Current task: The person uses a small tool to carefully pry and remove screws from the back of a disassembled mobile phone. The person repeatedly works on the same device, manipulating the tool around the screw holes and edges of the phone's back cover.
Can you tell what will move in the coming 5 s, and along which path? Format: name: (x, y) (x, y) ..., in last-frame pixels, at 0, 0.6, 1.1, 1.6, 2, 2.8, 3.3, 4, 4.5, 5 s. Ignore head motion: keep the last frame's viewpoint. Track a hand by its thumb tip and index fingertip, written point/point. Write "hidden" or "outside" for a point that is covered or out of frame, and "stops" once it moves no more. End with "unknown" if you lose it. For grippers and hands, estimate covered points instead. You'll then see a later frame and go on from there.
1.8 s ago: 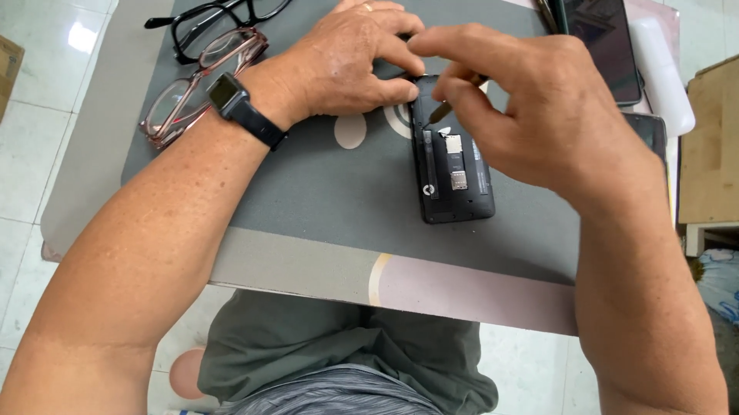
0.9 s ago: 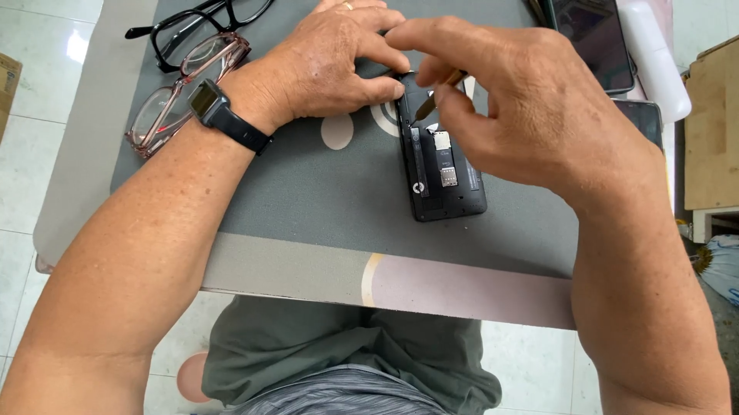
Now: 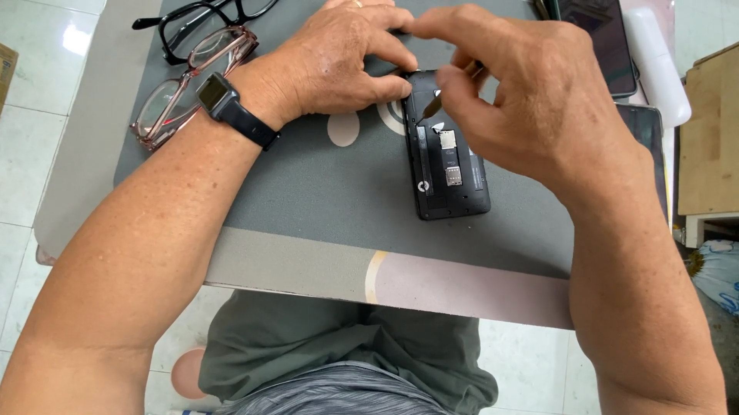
small brass-colored screwdriver: (440, 101) (452, 97) (439, 99) (437, 102) (457, 81) (434, 103) (435, 102) (460, 79) (443, 101) (437, 103)
left hand: (406, 86)/(412, 76) (406, 86)/(413, 72) (406, 87)/(410, 75) (406, 87)/(411, 73) (394, 67)/(409, 73) (397, 75)/(412, 71) (406, 80)/(409, 78) stops
right hand: (451, 65)/(423, 36) (455, 70)/(448, 59) (458, 78)/(406, 31) (450, 73)/(410, 41) (435, 78)/(406, 31) (445, 71)/(399, 29) (455, 73)/(390, 20) (438, 74)/(405, 24) (453, 60)/(419, 23) (448, 69)/(398, 31)

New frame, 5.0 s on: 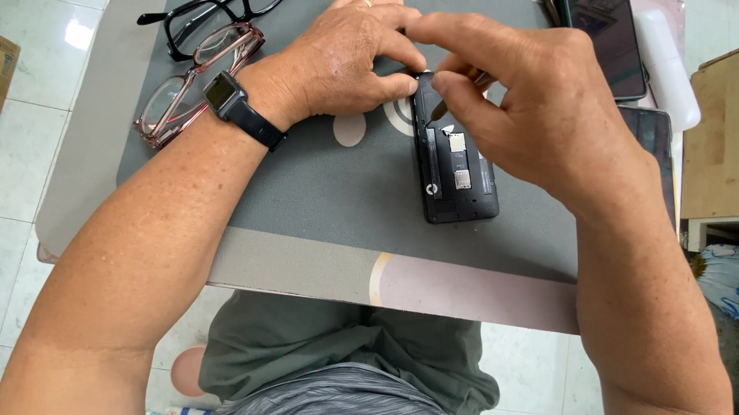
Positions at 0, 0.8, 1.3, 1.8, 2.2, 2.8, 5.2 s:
small brass-colored screwdriver: (447, 105) (449, 99) (535, 37) (520, 43) (515, 45) (511, 54) (508, 72)
black phone with back cover removed: (456, 149) (455, 148) (449, 150) (446, 153) (446, 151) (445, 151) outside
left hand: (412, 81)/(421, 74) (416, 88)/(421, 78) (411, 90)/(418, 76) (416, 93)/(420, 76) (416, 96)/(420, 77) (424, 110)/(425, 77) unknown
right hand: (459, 70)/(409, 30) (456, 65)/(426, 21) outside/(593, 32) outside (551, 3)/outside (546, 12)/outside (534, 4)/outside

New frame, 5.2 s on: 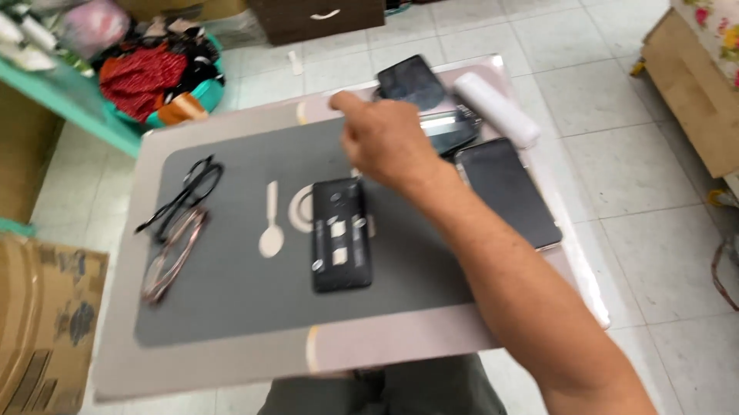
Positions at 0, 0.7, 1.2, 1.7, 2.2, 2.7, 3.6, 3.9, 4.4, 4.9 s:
small brass-colored screwdriver: (356, 172) (343, 185) (341, 181) (348, 180) (356, 166) (352, 181) (364, 132) (367, 132) (369, 129) (382, 153)
black phone with back cover removed: (341, 234) (356, 251) (336, 236) (329, 257) (344, 254) (352, 252) stops
left hand: (208, 278)/(229, 241) (320, 203)/(329, 198) (372, 309)/(375, 287) (335, 234)/(336, 218) (344, 232)/(335, 194) (349, 235)/(327, 198) (330, 172)/(328, 156) (356, 150)/(353, 125) (354, 140)/(358, 138) (326, 129)/(336, 139)
right hand: (349, 130)/(334, 112) (345, 153)/(307, 140) (346, 153)/(319, 149) (360, 162)/(327, 144) (342, 167)/(329, 144) (357, 158)/(333, 142) (372, 120)/(359, 104) (374, 122)/(366, 104) (377, 119)/(367, 96) (400, 122)/(375, 96)

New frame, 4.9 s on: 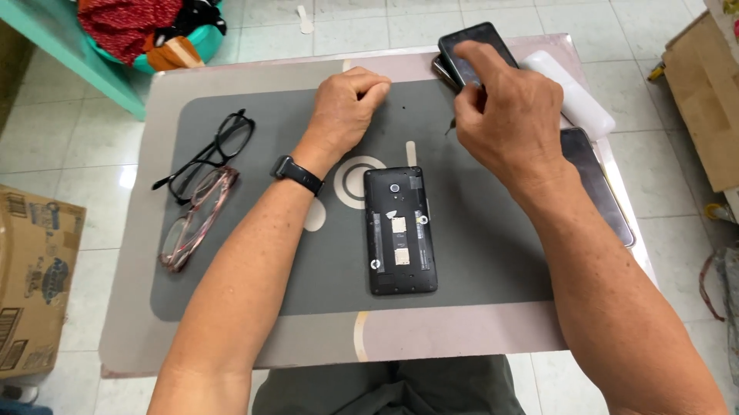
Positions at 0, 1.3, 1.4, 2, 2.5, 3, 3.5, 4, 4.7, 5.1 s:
small brass-colored screwdriver: (455, 122) (424, 134) (425, 133) (420, 138) (417, 137) (417, 142) (413, 144) (420, 141) stops
left hand: (383, 89)/(390, 102) (369, 193)/(368, 161) (369, 194)/(368, 161) (371, 195)/(368, 159) (383, 203)/(384, 171) stops
right hand: (483, 88)/(463, 54) (416, 133)/(404, 100) (415, 134)/(403, 101) (416, 143)/(397, 119) (404, 138)/(394, 109) (406, 129)/(392, 110) (419, 147)/(374, 109) (411, 131)/(393, 106) (413, 147)/(387, 100) (424, 135)/(398, 100)

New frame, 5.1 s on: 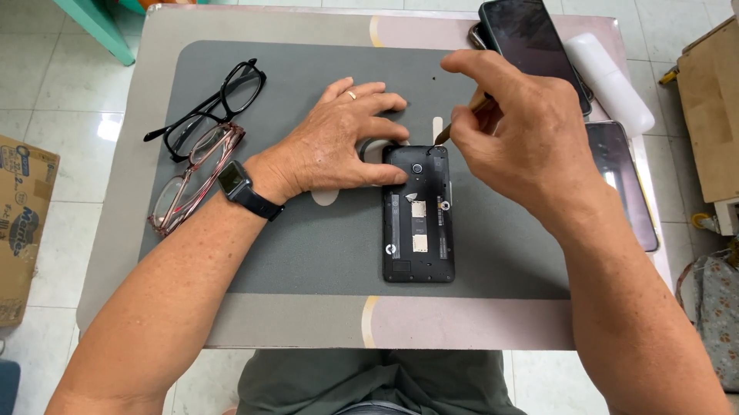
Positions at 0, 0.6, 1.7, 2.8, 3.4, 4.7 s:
small brass-colored screwdriver: (466, 115) (467, 110) (489, 88) (481, 110) (479, 101) (508, 59)
tiny black screw: hidden (425, 138) hidden (418, 83) stops
left hand: (401, 181)/(404, 148) (431, 152)/(432, 140) (419, 134)/(416, 139) (413, 76)/(421, 72) (415, 50)/(404, 33) (381, 190)/(385, 148)
right hand: (469, 111)/(446, 66) (484, 97)/(464, 48) (497, 80)/(501, 75) (488, 126)/(488, 117) (485, 115)/(485, 109) (510, 69)/(508, 38)

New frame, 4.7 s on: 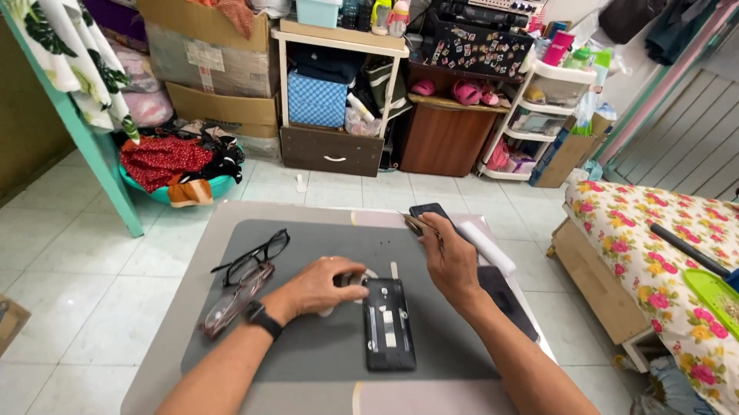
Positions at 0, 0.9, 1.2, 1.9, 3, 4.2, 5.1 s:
small brass-colored screwdriver: (423, 226) (430, 260) (428, 262) (415, 241) (385, 256) (372, 264) (368, 268)
left hand: (365, 293)/(365, 273) (365, 295)/(364, 280) (372, 319)/(365, 278) (366, 324)/(363, 279) (362, 308)/(357, 285) (378, 308)/(355, 280) (376, 308)/(362, 274)
right hand: (424, 230)/(421, 218) (425, 251)/(428, 229) (423, 252)/(423, 228) (419, 224)/(424, 206) (380, 248)/(380, 229) (370, 244)/(366, 238) (371, 247)/(360, 237)

